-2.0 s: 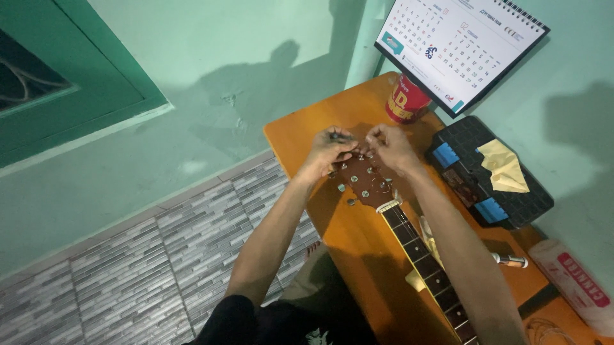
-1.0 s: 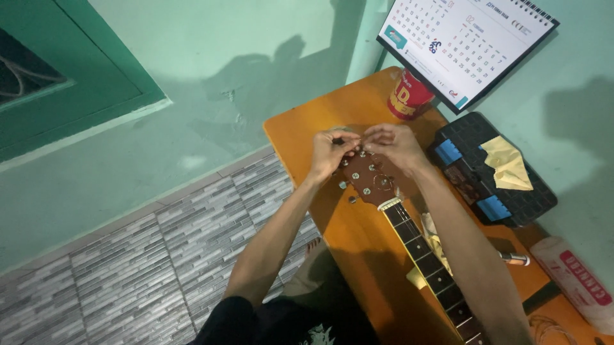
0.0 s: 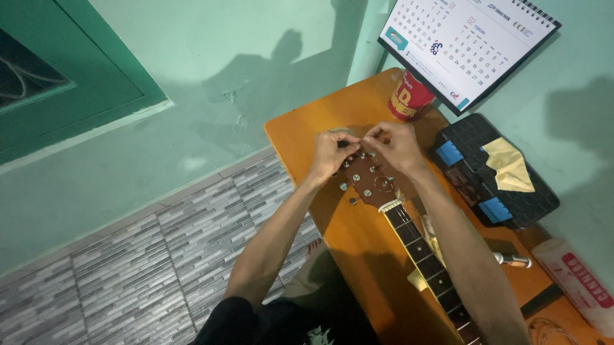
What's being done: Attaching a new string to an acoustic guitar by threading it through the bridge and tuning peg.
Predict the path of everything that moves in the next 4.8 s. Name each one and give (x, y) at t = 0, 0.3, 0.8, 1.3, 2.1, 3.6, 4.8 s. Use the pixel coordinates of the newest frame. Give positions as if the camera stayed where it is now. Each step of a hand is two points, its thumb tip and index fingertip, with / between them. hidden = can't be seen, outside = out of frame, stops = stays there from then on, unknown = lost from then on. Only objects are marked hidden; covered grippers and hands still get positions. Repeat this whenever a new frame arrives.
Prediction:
right hand: (365, 141)/(366, 137) (364, 148)/(364, 136) (367, 150)/(366, 145) (369, 146)/(365, 140) (364, 150)/(362, 140) (387, 149)/(370, 138) (363, 153)/(362, 145)

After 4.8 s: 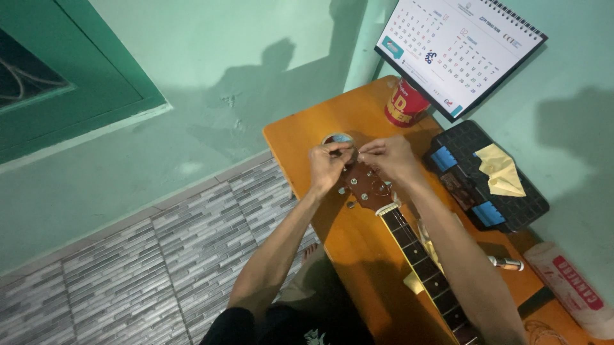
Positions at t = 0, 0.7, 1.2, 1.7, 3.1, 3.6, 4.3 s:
right hand: (360, 159)/(359, 151) (356, 156)/(357, 148) (358, 160)/(359, 145) (361, 152)/(363, 145) (371, 152)/(368, 145) (363, 154)/(365, 145) (360, 151)/(371, 144)

